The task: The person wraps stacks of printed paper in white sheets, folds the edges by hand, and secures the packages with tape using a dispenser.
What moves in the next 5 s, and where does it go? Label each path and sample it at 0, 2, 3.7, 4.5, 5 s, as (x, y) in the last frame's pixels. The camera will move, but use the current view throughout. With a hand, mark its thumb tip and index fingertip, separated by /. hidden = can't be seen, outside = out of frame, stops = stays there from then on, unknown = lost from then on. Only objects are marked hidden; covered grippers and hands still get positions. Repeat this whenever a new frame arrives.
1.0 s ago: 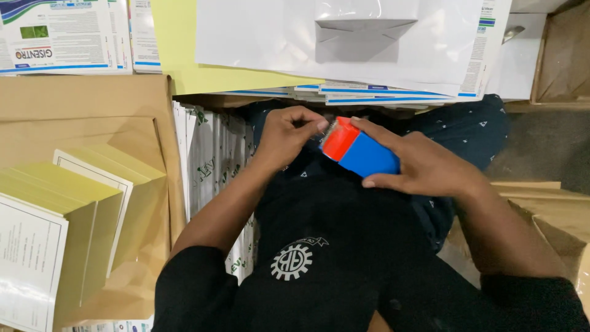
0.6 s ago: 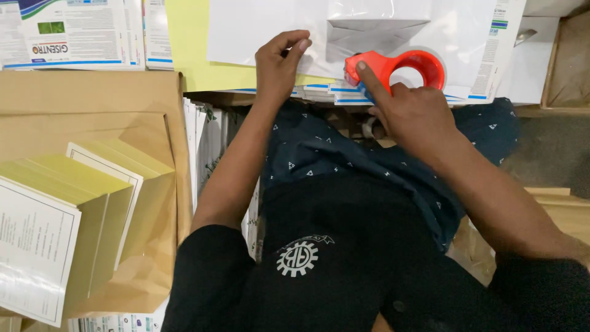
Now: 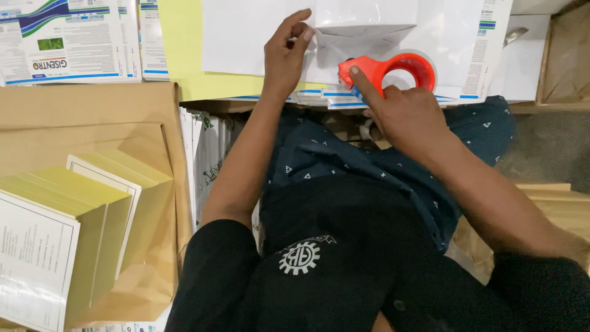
red and blue tape dispenser: (387, 77) (450, 35) hidden hidden hidden
white wrapped package: (365, 28) (395, 7) (405, 24) stops
single white RUMINER label: (32, 258) (32, 258) (32, 258) (93, 241) (401, 32)
left hand: (310, 31)/(306, 10) (367, 46)/outside (211, 111)/(176, 97) (37, 242)/(65, 254) (300, 82)/(313, 88)
right hand: (368, 121)/(355, 71) (429, 75)/(418, 33) unknown

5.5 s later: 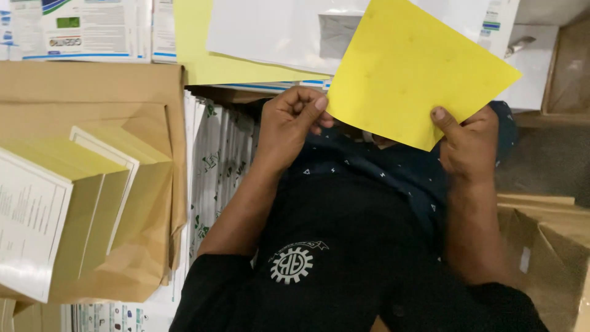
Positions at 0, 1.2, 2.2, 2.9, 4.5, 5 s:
single white RUMINER label: (415, 74) (444, 116) (437, 116) (435, 115) (435, 41) (389, 37)
yellow label backing sheet: (415, 74) hidden (424, 159) (433, 157) (530, 130) (504, 171)
left hand: (319, 97)/(322, 97) (461, 163)/(466, 157) (443, 164)/(458, 152) (444, 165)/(457, 153) (545, 136)/(512, 106) unknown
right hand: (436, 107)/(439, 95) (467, 163)/(499, 143) (466, 157)/(496, 144) (455, 154)/(488, 151) (532, 127)/(552, 107) (414, 99)/(409, 90)

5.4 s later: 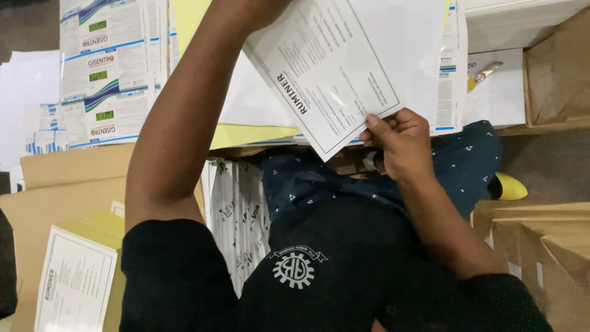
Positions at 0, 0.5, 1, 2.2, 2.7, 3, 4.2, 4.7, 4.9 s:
single white RUMINER label: (323, 74) (327, 49) (340, 42) (344, 50) (344, 50) (344, 51) hidden (318, 30) (323, 30)
right hand: (371, 119)/(370, 116) (365, 115)/(359, 119) (365, 106)/(355, 111) (361, 111)/(350, 116) (361, 111)/(349, 117) (361, 112)/(349, 117) (373, 153)/(361, 148) (321, 28)/outside outside

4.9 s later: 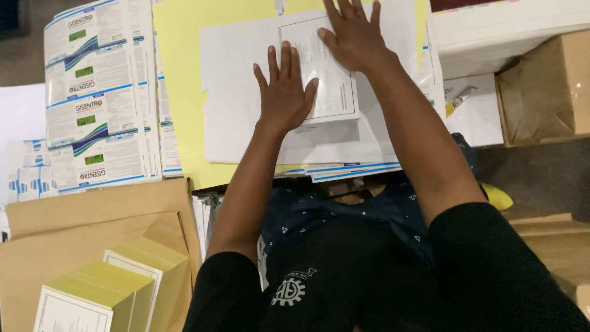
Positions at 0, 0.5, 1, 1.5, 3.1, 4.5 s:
white wrapped package: (318, 72) (310, 85) (346, 118) (570, 213) outside hidden
single white RUMINER label: (318, 66) (315, 73) (317, 113) (541, 209) hidden hidden
left hand: (315, 77)/(290, 44) (278, 81)/(278, 67) (295, 133)/(309, 109) (452, 158)/(437, 115) (388, 191)/(385, 162) (298, 230)/(282, 215)
right hand: (322, 37)/(325, 4) (359, 55)/(348, 47) (349, 108)/(394, 83) (565, 248)/(523, 214) outside (331, 175)/(324, 136)

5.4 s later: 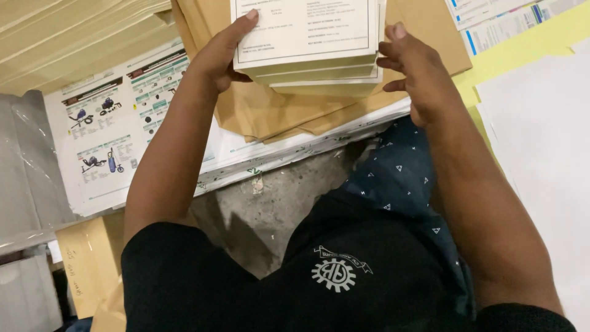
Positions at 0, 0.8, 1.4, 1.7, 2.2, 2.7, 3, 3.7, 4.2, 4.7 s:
thick stack of yellow-backed RUMINER labels: (307, 35) (303, 17) (398, 114) (503, 199) outside outside outside outside outside outside
left hand: (240, 9)/(259, 24) outside (396, 88)/(373, 35) (478, 156)/(443, 133) outside outside outside outside outside outside
right hand: (403, 31)/(391, 28) (375, 39)/(362, 45) (520, 141)/(448, 101) (568, 264)/(511, 213) outside outside outside outside outside outside

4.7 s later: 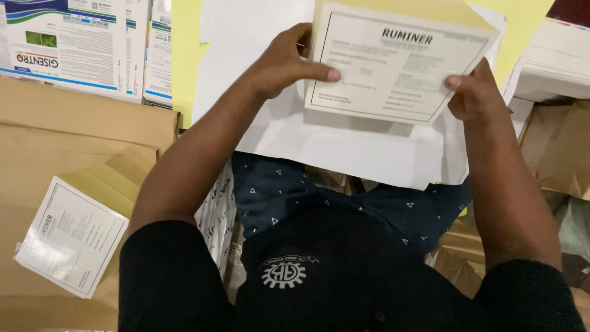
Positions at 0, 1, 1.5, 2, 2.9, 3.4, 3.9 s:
thick stack of yellow-backed RUMINER labels: (396, 63) (370, 109) (382, 109) (366, 140) (342, 128) stops
left hand: (337, 87)/(323, 25) (356, 180)/(350, 164) (353, 175)/(349, 165) (364, 171)/(357, 157) (357, 164)/(345, 162) (349, 167)/(337, 170) (284, 136)/(285, 116)
right hand: (444, 84)/(434, 42) (391, 66)/(374, 49) (419, 50)/(413, 37) unknown

